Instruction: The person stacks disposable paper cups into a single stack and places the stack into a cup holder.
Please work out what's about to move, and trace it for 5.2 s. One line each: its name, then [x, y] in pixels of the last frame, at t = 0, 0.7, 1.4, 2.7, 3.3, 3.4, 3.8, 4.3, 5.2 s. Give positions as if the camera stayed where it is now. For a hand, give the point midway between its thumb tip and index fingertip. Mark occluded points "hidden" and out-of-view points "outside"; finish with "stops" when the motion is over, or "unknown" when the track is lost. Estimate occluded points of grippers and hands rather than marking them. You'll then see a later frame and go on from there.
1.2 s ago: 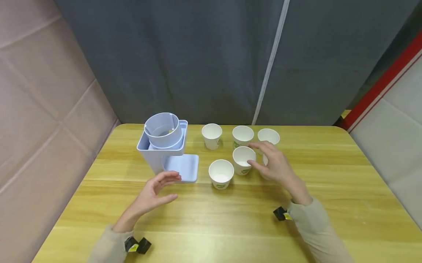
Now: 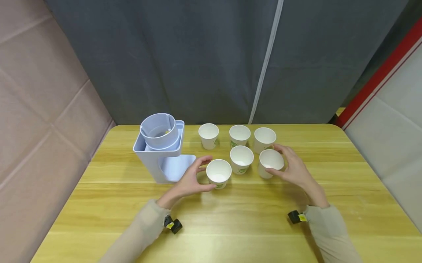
white paper cup: [219, 174] [219, 174] [226, 175] [223, 177] [222, 178] [222, 178] [220, 180] [219, 184] [220, 184]
white paper cup: [270, 163] [270, 162] [271, 161] [268, 158] [248, 153] [242, 153] [225, 157] [220, 166] [217, 173]
left hand: [213, 173] [216, 173] [218, 174] [223, 180] stops
right hand: [272, 158] [270, 160] [271, 160] [268, 157] [252, 153] [246, 153] [229, 159] [221, 167] [219, 176]

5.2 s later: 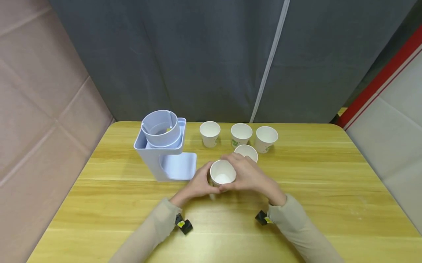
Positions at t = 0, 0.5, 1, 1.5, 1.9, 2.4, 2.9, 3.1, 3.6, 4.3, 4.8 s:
right hand: [220, 175] [220, 176] [224, 171] [244, 157] [254, 154] [252, 156] [250, 157] [249, 157] [247, 157] [249, 154] [248, 152]

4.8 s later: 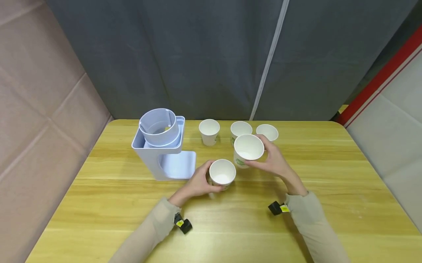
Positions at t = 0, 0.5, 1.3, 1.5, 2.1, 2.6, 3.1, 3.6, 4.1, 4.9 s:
white paper cup: [248, 150] [236, 152] [224, 161] [224, 163] [221, 169] stops
right hand: [248, 151] [235, 153] [224, 161] [223, 164] [221, 172] [221, 171] [222, 169] [239, 156] [259, 147] [276, 134]

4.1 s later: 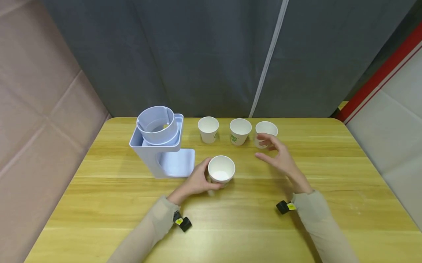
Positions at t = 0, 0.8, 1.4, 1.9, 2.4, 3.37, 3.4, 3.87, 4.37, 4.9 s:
white paper cup: [266, 133] [266, 133] [266, 133] [266, 134] [265, 133] [271, 131] [271, 131] [269, 130] [264, 131] [251, 137]
right hand: [258, 145] [276, 132] [272, 129] [269, 131] [266, 131] [272, 128] [272, 128] [270, 127] [266, 130] [252, 136]

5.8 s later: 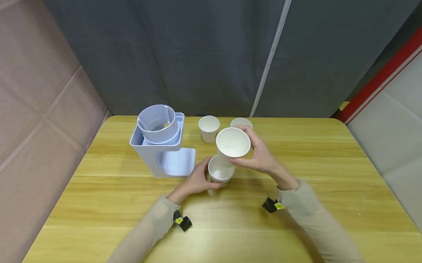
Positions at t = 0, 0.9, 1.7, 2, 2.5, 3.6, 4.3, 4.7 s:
white paper cup: [232, 146] [223, 159] [222, 167] stops
right hand: [231, 145] [221, 159] [220, 167] [220, 167] [221, 167] [241, 151] [257, 142] [257, 136]

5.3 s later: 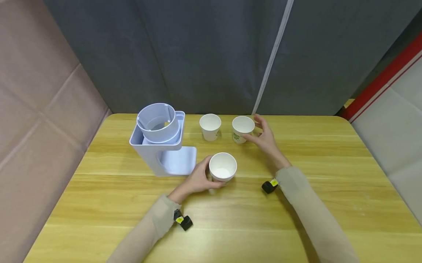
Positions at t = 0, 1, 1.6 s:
right hand: [250, 124] [240, 123] [244, 125]

